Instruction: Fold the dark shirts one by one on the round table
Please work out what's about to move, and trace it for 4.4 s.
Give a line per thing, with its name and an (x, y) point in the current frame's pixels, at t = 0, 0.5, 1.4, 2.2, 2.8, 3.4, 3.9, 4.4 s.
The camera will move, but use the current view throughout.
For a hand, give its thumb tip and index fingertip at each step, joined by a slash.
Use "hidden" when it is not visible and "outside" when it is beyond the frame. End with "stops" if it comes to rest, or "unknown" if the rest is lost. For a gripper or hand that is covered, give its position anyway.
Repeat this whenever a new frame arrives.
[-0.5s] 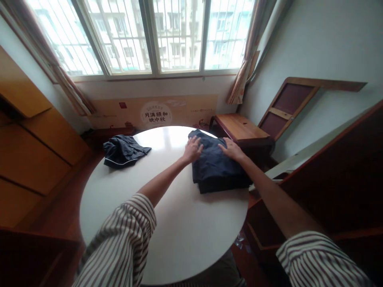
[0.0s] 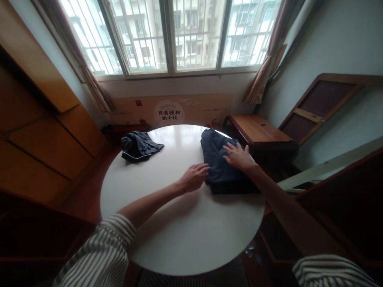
grey polo shirt with white trim: (139, 146) (141, 147) (163, 172) (153, 189) (162, 202) (176, 184) (175, 169) (173, 174)
left hand: (208, 173)/(211, 167) (169, 155)/(169, 152) (82, 137)/(85, 139) (133, 119)/(148, 121) (133, 164)/(129, 173) unknown
right hand: (222, 156)/(222, 148) (186, 176)/(184, 168) (221, 130)/(216, 128) unknown

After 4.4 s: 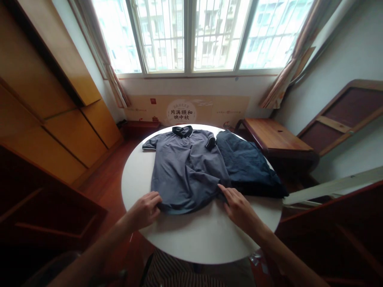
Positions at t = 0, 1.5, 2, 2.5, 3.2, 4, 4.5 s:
grey polo shirt with white trim: (187, 171) (193, 187) (192, 186) (191, 184) (192, 184) (183, 179) (184, 177)
left hand: (155, 207)/(161, 208) (191, 145)/(187, 141) unknown
right hand: (227, 201)/(216, 186) (228, 130)/(226, 128) (223, 140)/(220, 139) (228, 125)/(224, 126) (214, 146)/(214, 142) (232, 222)/(220, 216) (251, 220)/(234, 217)

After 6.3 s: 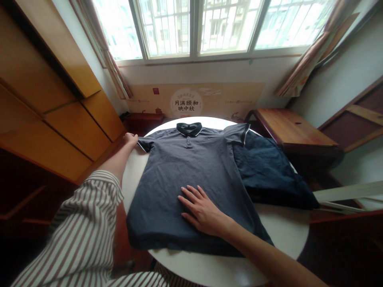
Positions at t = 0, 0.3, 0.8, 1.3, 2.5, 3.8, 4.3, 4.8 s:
left hand: (140, 134)/(138, 133) (166, 142)/(164, 137) (163, 137)/(161, 133) (174, 134)/(174, 130) (169, 240)/(179, 234) (145, 142)/(143, 141) (165, 142)/(167, 131) (172, 147)/(171, 141)
right hand: (183, 215)/(178, 198) (180, 237)/(174, 205) (183, 255)/(171, 216) (184, 254)/(172, 215) (197, 243)/(191, 238) (241, 132)/(248, 134) (235, 132)/(243, 134) (230, 125)/(228, 118)

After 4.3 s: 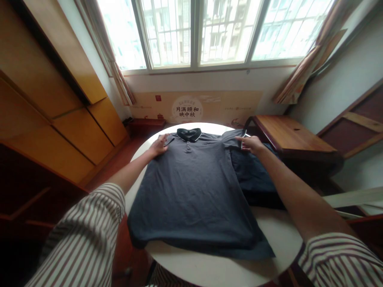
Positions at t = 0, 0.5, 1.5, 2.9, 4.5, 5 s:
left hand: (166, 146)/(168, 136) (173, 151)/(172, 145) (161, 134)/(160, 134) (148, 244)/(160, 226) (161, 137)/(159, 139) (165, 130)/(162, 130)
right hand: (233, 138)/(240, 140) (228, 131)/(226, 124) (214, 134)/(215, 134) (239, 239)/(222, 225) (216, 137)/(216, 136) unknown

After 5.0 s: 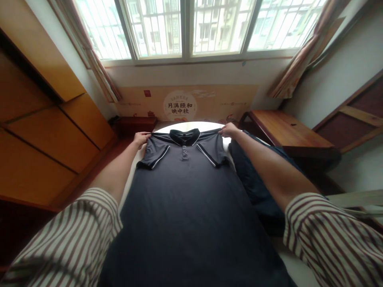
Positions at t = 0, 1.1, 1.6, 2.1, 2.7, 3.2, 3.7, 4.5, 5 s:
grey polo shirt with white trim: (187, 203) (191, 226) (190, 213) (181, 189) (181, 191) (180, 191) (179, 192) (187, 190) (207, 189)
left hand: (156, 133)/(152, 134) (106, 229)/(114, 219) (143, 168)/(140, 167) (140, 201)/(143, 194) (117, 214)/(125, 207) (116, 215)/(118, 212) (119, 200)/(110, 212) (144, 176)/(141, 163) (254, 213)/(249, 189)

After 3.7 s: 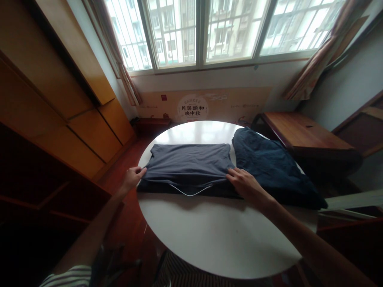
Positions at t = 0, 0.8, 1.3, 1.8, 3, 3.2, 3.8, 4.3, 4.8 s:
grey polo shirt with white trim: (190, 169) (196, 166) (211, 166) (214, 168) (211, 170) (208, 174) (207, 175) stops
left hand: (148, 170)/(142, 178) (166, 152)/(163, 146) (243, 179)/(241, 164) (206, 187)/(212, 184) (187, 192)/(194, 186) (182, 193)/(183, 187) (177, 195)/(176, 196) (191, 197)/(190, 201) (193, 174)/(190, 176)
right hand: (235, 179)/(229, 183) (188, 176)/(185, 170) unknown

